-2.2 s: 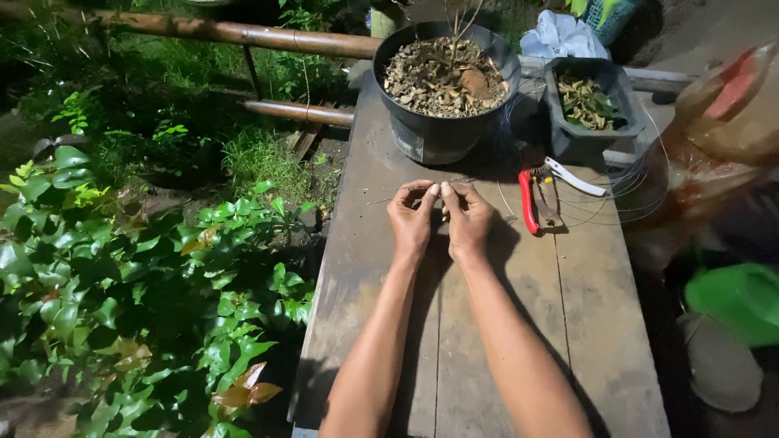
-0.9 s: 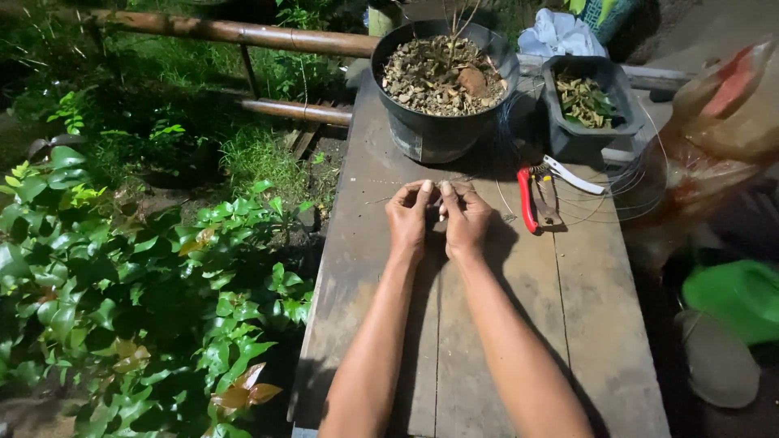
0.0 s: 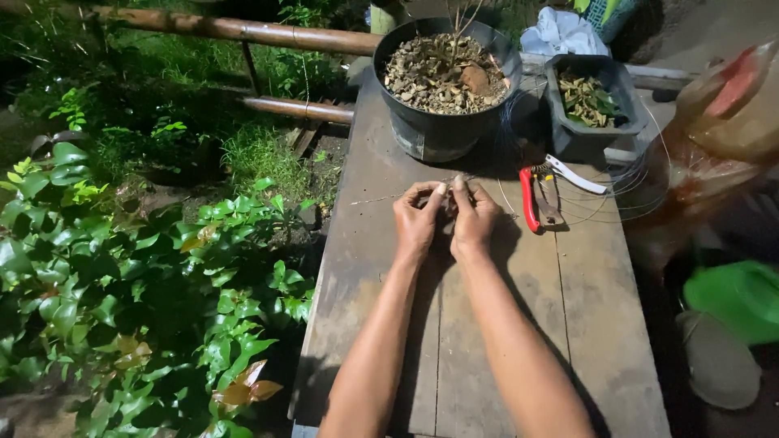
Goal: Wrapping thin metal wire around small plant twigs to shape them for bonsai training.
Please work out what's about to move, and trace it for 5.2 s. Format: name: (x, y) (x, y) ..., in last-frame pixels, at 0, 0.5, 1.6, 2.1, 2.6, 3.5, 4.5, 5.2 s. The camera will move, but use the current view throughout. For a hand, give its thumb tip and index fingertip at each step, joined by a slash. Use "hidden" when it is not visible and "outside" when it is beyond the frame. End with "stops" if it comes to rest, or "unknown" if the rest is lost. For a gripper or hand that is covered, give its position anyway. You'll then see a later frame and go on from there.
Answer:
left hand: (448, 186)/(445, 186) (434, 180)/(442, 190) (418, 179)/(429, 178) (414, 177)/(428, 179) (424, 180)/(432, 183) (425, 179)/(435, 185) (378, 177)/(399, 176) (357, 180)/(381, 173)
right hand: (455, 177)/(451, 190) (457, 175)/(452, 190) (469, 177)/(455, 180) (472, 176)/(457, 181) (454, 179)/(447, 188) (453, 180)/(452, 191) (470, 174)/(457, 179) (475, 173)/(461, 182)

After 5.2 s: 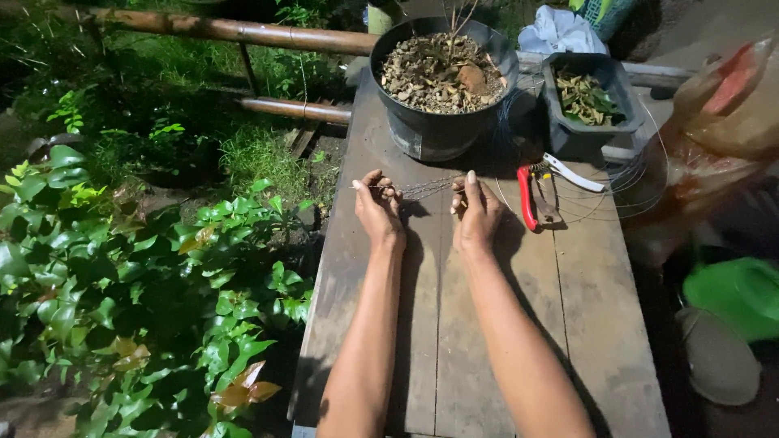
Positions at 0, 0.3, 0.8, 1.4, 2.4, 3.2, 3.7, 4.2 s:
left hand: (354, 181)/(377, 174) (359, 179)/(384, 175) (388, 171)/(404, 166) (438, 186)/(437, 186) (431, 182)/(435, 190) (427, 179)/(428, 185) (417, 180)/(423, 180) (410, 180)/(418, 176)
right hand: (471, 172)/(458, 181) (479, 172)/(464, 178) (471, 173)/(456, 180) (447, 181)/(444, 187) (454, 175)/(449, 186) (441, 180)/(439, 191) (446, 177)/(441, 187) (444, 176)/(439, 184)

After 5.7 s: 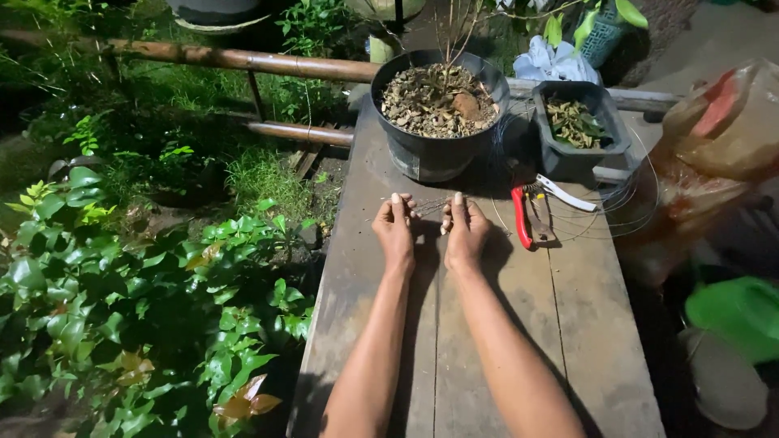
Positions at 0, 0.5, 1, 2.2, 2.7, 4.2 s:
left hand: (394, 194)/(409, 195) (382, 196)/(399, 197) (406, 197)/(416, 206) (417, 199)/(426, 207) (409, 201)/(417, 204) (392, 201)/(405, 203)

